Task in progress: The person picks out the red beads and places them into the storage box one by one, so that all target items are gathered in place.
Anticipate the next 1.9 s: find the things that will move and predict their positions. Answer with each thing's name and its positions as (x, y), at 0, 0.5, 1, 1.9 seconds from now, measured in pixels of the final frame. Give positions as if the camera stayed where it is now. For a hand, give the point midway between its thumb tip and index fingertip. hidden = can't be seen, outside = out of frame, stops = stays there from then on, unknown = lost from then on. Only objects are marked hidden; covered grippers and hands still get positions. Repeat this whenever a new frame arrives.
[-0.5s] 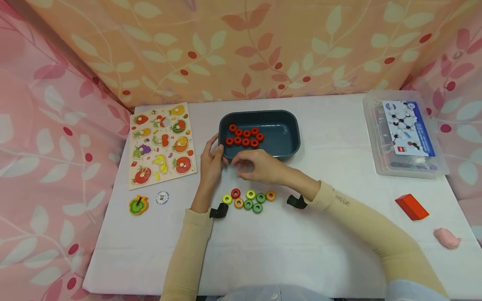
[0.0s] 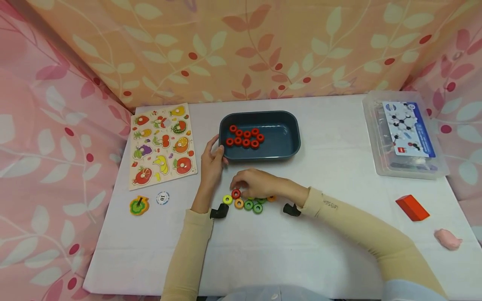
red ring bead: (236, 193) (236, 191) (252, 141) (256, 139)
right hand: (236, 194) (234, 194) (249, 144) (261, 138)

